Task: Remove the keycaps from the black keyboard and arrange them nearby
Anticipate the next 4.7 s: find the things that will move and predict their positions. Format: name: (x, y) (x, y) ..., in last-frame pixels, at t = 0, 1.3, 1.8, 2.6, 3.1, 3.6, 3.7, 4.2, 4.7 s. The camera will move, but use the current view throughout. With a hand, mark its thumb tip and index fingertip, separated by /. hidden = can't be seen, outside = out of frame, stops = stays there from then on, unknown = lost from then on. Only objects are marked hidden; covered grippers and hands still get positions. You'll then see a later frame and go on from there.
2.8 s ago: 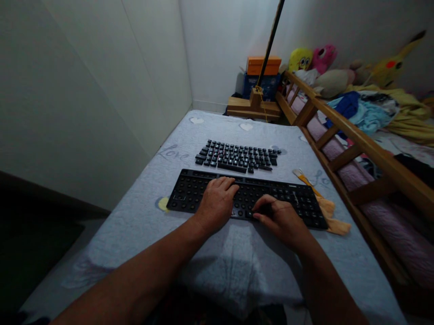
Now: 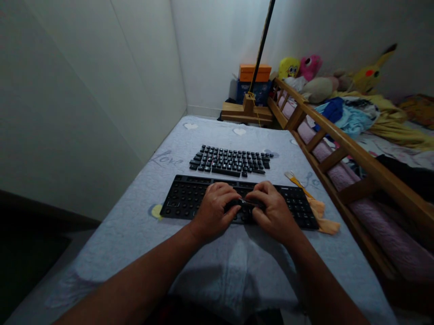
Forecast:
wire keycap puller: (254, 205) hidden hidden (301, 193) (289, 220) (273, 232) (273, 232) (275, 224) (274, 217)
black keycap: (243, 203) (250, 176) stops
left hand: (240, 206)/(243, 201) (236, 203)/(242, 197) (236, 203)/(242, 198) (241, 212)/(246, 209) (245, 222)/(245, 222) stops
right hand: (256, 206)/(245, 202) (255, 177)/(253, 174) (255, 176)/(253, 174) (289, 189)/(279, 195) (274, 216)/(263, 221) (260, 223)/(258, 228) (260, 225)/(258, 229) (266, 219)/(264, 224) (259, 219)/(258, 220)

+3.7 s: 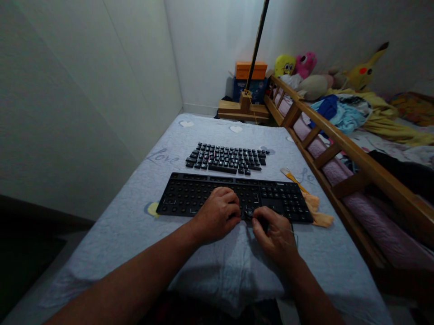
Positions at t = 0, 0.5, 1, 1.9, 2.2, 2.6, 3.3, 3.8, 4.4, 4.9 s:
wire keycap puller: (268, 226) (270, 218) (269, 212) (263, 198) (262, 192) (263, 196) (264, 196) (253, 201) hidden hidden
black keycap: (249, 214) (249, 214) (249, 214) (249, 214) (249, 214) (246, 210) (243, 202) (242, 201) (257, 173) (254, 172)
left hand: (241, 217)/(239, 219) (240, 217)/(239, 219) (241, 218)/(239, 219) (242, 217)/(245, 210) (243, 217)/(245, 210) (245, 218)/(245, 208) (242, 206)/(241, 201) (242, 206)/(241, 201) (241, 206)/(242, 196) (239, 205)/(241, 200)
right hand: (256, 219)/(253, 224) (261, 214)/(259, 219) (255, 214)/(254, 215) (254, 209)/(253, 207) (254, 206)/(253, 204) (251, 208)/(251, 205) (257, 200)/(253, 201) (252, 204)/(240, 198) (261, 177)/(257, 173) (259, 174)/(255, 172)

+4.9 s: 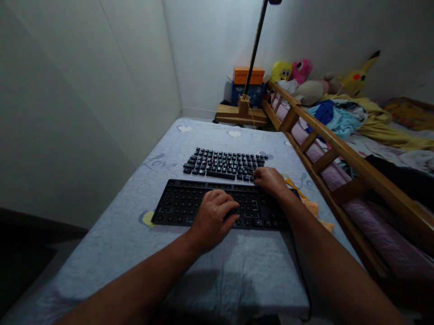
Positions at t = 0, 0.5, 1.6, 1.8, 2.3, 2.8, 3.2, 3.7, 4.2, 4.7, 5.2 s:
wire keycap puller: hidden hidden (295, 185) (305, 196) (288, 227) (279, 236) (277, 235) (280, 226) (279, 221) (278, 219) (274, 209)
left hand: (238, 214)/(240, 208) (236, 214)/(240, 209) (241, 219)/(241, 213) (243, 226)/(242, 218) (242, 228)/(239, 226) stops
right hand: (258, 180)/(253, 178) (258, 179)/(254, 177) (293, 167)/(279, 179) (299, 182)/(280, 191) (268, 225)/(268, 223) (264, 229)/(262, 232) (263, 229)/(262, 233) (269, 226)/(268, 228) (264, 225)/(262, 222) (262, 223)/(261, 223) (263, 218)/(261, 217)

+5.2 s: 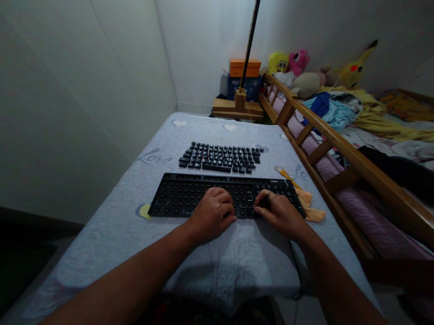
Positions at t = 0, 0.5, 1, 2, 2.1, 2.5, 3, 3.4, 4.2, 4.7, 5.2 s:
wire keycap puller: (269, 199) (266, 188) (267, 196) (257, 207) (257, 207) (272, 166) hidden hidden hidden hidden (258, 166)
black keycap: (250, 212) (250, 212) (249, 207) (245, 205) (245, 205) (261, 170) (257, 171) stops
left hand: (237, 217)/(232, 217) (237, 217)/(232, 217) (246, 218)/(244, 205) (243, 210)/(243, 206) (243, 210)/(243, 205) (240, 211)/(239, 207) (240, 216)/(237, 216) stops
right hand: (257, 208)/(256, 206) (256, 204)/(255, 201) (255, 204)/(255, 202) (249, 211)/(244, 206) (249, 210)/(244, 207) (266, 173)/(262, 170) (261, 172)/(258, 170) stops

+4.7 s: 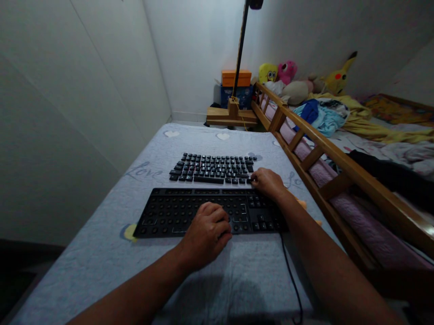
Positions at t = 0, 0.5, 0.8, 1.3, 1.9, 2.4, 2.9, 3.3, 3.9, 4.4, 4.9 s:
wire keycap puller: hidden (251, 176) (250, 175) (251, 176) (267, 170) (296, 184) (298, 192) (297, 196) (300, 202) (300, 200) (298, 193)
orange cloth: (302, 205) (302, 205) (302, 205) (302, 205) (302, 205) (302, 205) (302, 205) (308, 221) (313, 223) (316, 225) (319, 225)
small yellow-handled brush: (280, 184) (280, 184) (280, 184) (280, 184) (280, 184) (280, 184) (280, 184) (280, 184) (292, 194) (298, 196) (300, 199)
right hand: (254, 182)/(251, 181) (253, 182)/(251, 179) (253, 182)/(252, 177) (253, 183)/(251, 179) (262, 176)/(261, 173) (289, 190)/(287, 189) (288, 197)/(290, 198) (289, 201)/(293, 201) (303, 211)/(305, 213) (305, 209)/(306, 210) (298, 193)/(297, 195)

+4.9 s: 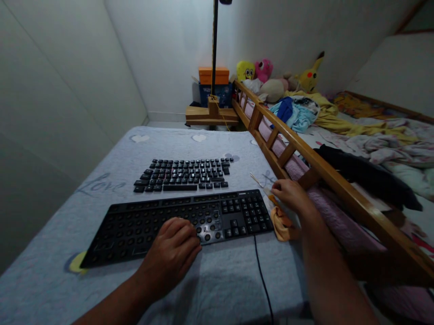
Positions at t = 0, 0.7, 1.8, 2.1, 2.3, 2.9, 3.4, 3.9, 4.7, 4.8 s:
wire keycap puller: (273, 192) (280, 193) (260, 187) (248, 196) (246, 198) (243, 198) (242, 198) (242, 198) (245, 196) (248, 194)
left hand: (201, 244)/(201, 247) (201, 244)/(201, 247) (200, 244)/(198, 248) (201, 242)/(201, 243) (199, 236)/(202, 235) (209, 206)/(213, 202) (208, 207)/(210, 208) stops
right hand: (273, 192)/(272, 194) (275, 189)/(276, 193) (247, 183)/(245, 188) (236, 197)/(234, 198) (234, 199)/(234, 202) (232, 201)/(232, 202) (232, 200)/(232, 203) (232, 199)/(232, 201) (235, 194)/(235, 199) (238, 192)/(238, 197)

